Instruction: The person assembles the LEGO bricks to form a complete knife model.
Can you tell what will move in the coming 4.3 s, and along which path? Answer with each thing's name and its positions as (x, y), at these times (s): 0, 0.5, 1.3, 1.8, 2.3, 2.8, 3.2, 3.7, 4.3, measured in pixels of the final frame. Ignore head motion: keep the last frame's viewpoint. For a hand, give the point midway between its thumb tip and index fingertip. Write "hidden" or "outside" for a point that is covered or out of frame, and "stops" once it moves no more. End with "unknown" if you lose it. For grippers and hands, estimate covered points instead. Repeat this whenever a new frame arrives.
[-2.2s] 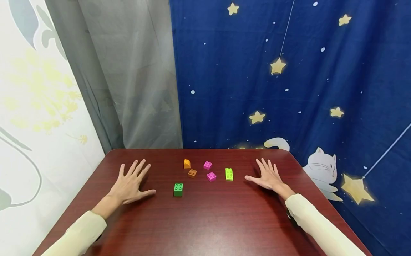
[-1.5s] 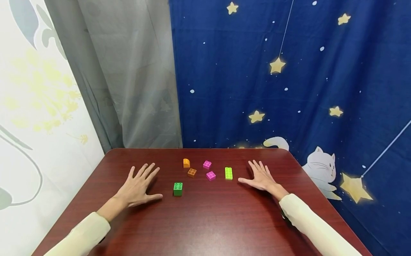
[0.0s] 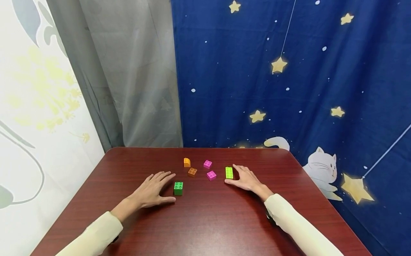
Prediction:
long lime green brick: (229, 173) (229, 173) (230, 171) (231, 171) (231, 172) (232, 170) (230, 169) (222, 169) (213, 170)
left hand: (171, 187) (174, 187) (177, 189) stops
right hand: (226, 173) (225, 172) (228, 172) (226, 172) (227, 173) (228, 171) (225, 169) (217, 170) (208, 171)

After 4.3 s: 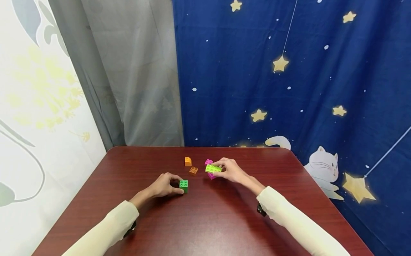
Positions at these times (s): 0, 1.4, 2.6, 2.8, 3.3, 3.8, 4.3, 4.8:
long lime green brick: (214, 169) (194, 174) (185, 181) stops
right hand: (209, 171) (190, 175) (180, 183) stops

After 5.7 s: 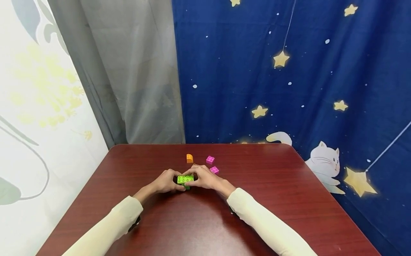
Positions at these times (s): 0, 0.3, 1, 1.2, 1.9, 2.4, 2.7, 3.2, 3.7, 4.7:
right hand: (179, 181) (182, 179) (183, 179) (183, 179) (188, 177) (198, 171) (202, 169) (207, 168) (209, 171) (205, 174)

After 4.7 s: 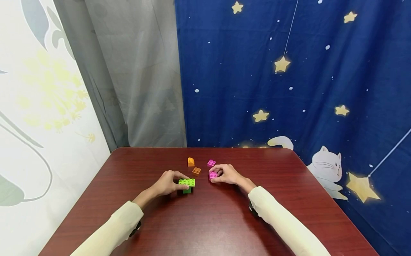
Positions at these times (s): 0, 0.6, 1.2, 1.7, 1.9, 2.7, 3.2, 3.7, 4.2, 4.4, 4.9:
pink square brick: (213, 176) (205, 174) (193, 177) (188, 178) stops
right hand: (207, 177) (198, 176) (187, 179) (181, 181) (181, 182) (180, 181) (180, 182) (180, 182) (181, 182) (181, 182) (185, 182)

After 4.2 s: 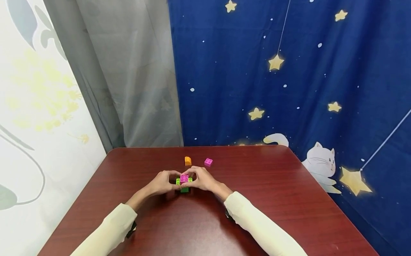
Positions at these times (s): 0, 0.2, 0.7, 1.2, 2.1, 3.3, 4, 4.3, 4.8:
brownish-orange flat square brick: (193, 169) (193, 169) (193, 169) (193, 169) (193, 169) (193, 169) (196, 172) (199, 175) (202, 174)
right hand: (178, 181) (178, 182) (182, 181) (182, 181) (190, 176) (190, 171) (191, 174) (194, 176) (197, 175)

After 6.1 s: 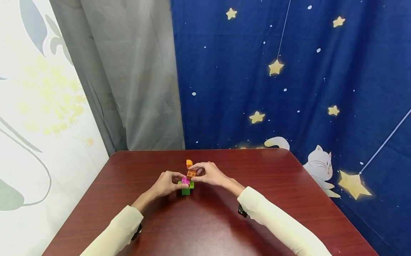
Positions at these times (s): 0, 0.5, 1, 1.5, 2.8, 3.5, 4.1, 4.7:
right hand: (186, 175) (182, 178) (180, 180) (180, 180) (180, 181) (182, 178) (183, 178) (199, 167)

